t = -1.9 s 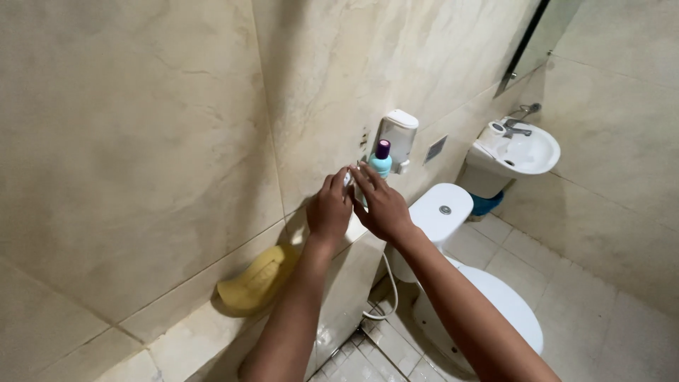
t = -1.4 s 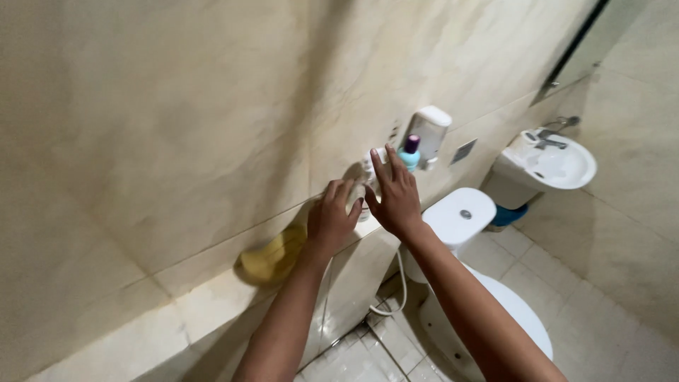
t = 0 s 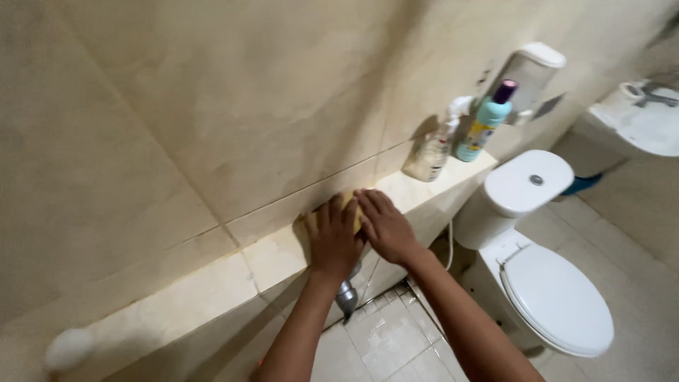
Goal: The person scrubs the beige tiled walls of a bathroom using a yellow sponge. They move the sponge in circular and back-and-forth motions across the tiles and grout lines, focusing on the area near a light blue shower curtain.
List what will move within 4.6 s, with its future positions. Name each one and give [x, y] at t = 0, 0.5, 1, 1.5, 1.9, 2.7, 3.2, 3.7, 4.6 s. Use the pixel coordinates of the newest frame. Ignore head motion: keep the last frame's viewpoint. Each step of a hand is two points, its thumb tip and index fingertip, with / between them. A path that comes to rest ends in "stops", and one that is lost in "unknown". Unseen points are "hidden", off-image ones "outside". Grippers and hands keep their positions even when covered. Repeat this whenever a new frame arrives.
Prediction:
yellow sponge: [342, 216] [380, 213] [549, 266] outside outside hidden hidden hidden hidden
left hand: [365, 234]/[351, 198] [371, 224]/[366, 180] [483, 267]/[497, 233] outside outside outside unknown
right hand: [361, 218]/[359, 192] [373, 225]/[372, 185] [503, 269]/[514, 240] outside outside unknown

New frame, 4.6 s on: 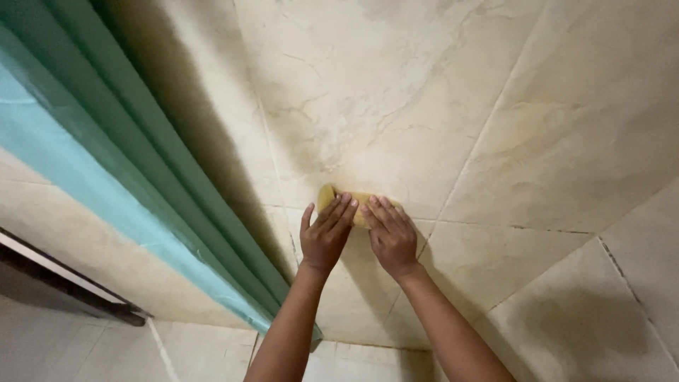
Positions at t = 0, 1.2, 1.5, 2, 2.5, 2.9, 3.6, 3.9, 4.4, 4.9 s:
yellow sponge: [359, 208] [430, 169] [414, 202] [384, 240] [336, 229] [334, 224] [331, 256] [354, 236] [445, 131] [425, 219]
left hand: [348, 214]/[353, 200] [411, 181]/[424, 162] [400, 210]/[409, 196] [367, 253]/[376, 235] [317, 244]/[322, 218] [322, 237]/[324, 217] [320, 266]/[321, 248] [337, 249]/[339, 226] [425, 152]/[436, 125] [412, 230]/[418, 218]
right hand: [375, 221]/[363, 205] [448, 185]/[438, 163] [431, 216]/[422, 200] [399, 254]/[390, 236] [354, 243]/[343, 221] [352, 235]/[341, 225] [348, 266]/[338, 251] [359, 258]/[359, 226] [456, 159]/[453, 122] [434, 236]/[429, 215]

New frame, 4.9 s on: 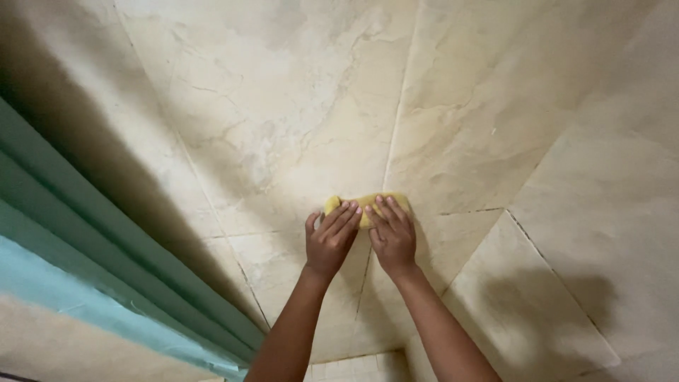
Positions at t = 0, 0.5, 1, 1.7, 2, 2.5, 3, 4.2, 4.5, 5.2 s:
yellow sponge: [365, 210] [374, 206] [414, 137] [409, 219] [415, 228] [497, 195] [499, 223] [344, 264] [275, 238] [277, 296]
left hand: [356, 221]/[359, 209] [361, 228]/[367, 198] [400, 162]/[408, 133] [382, 241]/[402, 219] [394, 247]/[417, 227] [431, 211]/[445, 170] [418, 236]/[433, 201] [328, 292]/[330, 245] [249, 264]/[234, 230] [258, 308]/[255, 287]
right hand: [375, 224]/[368, 206] [383, 225]/[380, 196] [431, 158]/[424, 128] [423, 231]/[414, 214] [424, 244]/[429, 213] [496, 220]/[526, 178] [491, 241]/[511, 209] [349, 280]/[344, 249] [310, 258]/[288, 230] [300, 306]/[286, 292]

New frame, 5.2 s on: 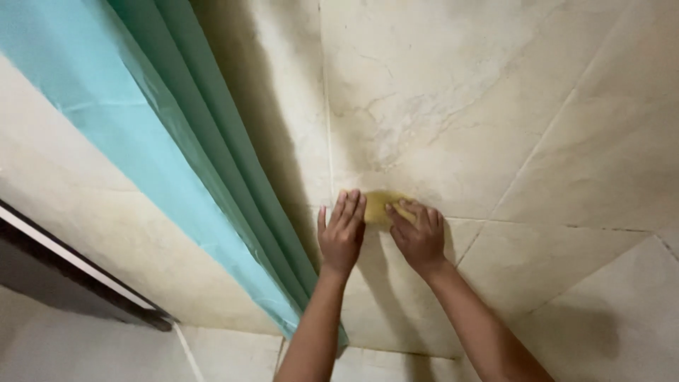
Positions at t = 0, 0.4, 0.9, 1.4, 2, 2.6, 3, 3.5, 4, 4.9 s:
yellow sponge: [379, 208] [378, 232] [405, 179] [437, 113] [443, 152] [423, 169] [389, 149] [385, 173] [382, 195] [376, 235]
left hand: [360, 216]/[363, 195] [358, 242]/[358, 221] [378, 195]/[384, 163] [415, 131]/[417, 106] [419, 167]/[424, 148] [399, 195]/[401, 151] [365, 177]/[362, 133] [363, 191]/[369, 154] [368, 212]/[366, 180] [360, 243]/[361, 220]
right hand: [396, 222]/[388, 204] [393, 250]/[384, 230] [427, 202]/[422, 168] [464, 136]/[458, 102] [468, 170]/[458, 146] [446, 190]/[444, 152] [418, 167]/[409, 129] [410, 190]/[402, 151] [405, 213]/[399, 177] [401, 246]/[390, 221]

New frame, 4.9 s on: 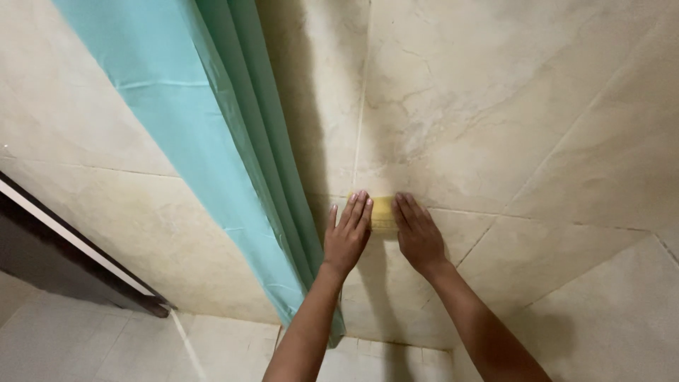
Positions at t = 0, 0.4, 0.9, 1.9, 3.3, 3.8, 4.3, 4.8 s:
yellow sponge: [382, 213] [390, 159] [391, 169] [383, 219] [388, 230] [425, 247] [449, 244] [437, 235]
left hand: [366, 220]/[369, 199] [369, 166]/[372, 139] [379, 186]/[374, 153] [370, 229]/[372, 207] [372, 239]/[377, 217] [406, 254]/[413, 233] [430, 252]/[438, 232] [417, 245]/[427, 222]
right hand: [403, 225]/[395, 201] [413, 173]/[407, 145] [412, 180]/[406, 156] [401, 231]/[397, 212] [407, 240]/[402, 221] [444, 257]/[439, 235] [465, 259]/[463, 233] [456, 249]/[453, 225]

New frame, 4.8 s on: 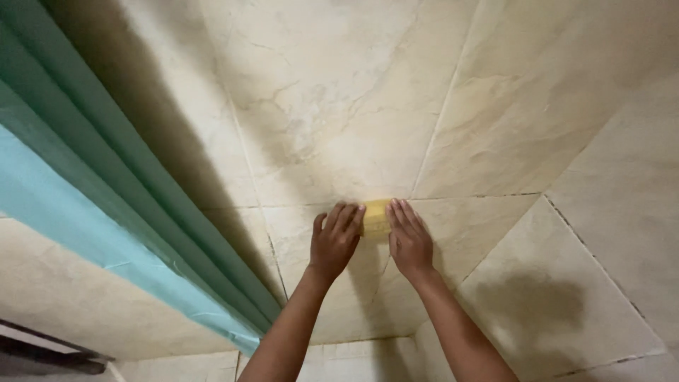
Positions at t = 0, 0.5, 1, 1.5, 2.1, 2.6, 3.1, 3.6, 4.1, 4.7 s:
yellow sponge: [375, 218] [340, 216] [295, 180] [285, 190] [300, 217] [363, 245] [464, 230] [504, 246] [521, 238] [448, 250]
left hand: [356, 231]/[362, 207] [322, 231]/[325, 205] [280, 191]/[275, 168] [277, 205]/[264, 178] [286, 229]/[283, 204] [347, 254]/[351, 234] [444, 240]/[456, 222] [482, 255]/[503, 236] [503, 249]/[525, 233] [428, 261]/[442, 242]
right hand: [395, 228]/[389, 205] [363, 226]/[353, 204] [323, 189]/[307, 166] [313, 199]/[296, 176] [322, 225]/[309, 209] [387, 253]/[374, 231] [482, 237]/[479, 217] [514, 256]/[515, 235] [527, 248]/[536, 227] [460, 260]/[458, 237]

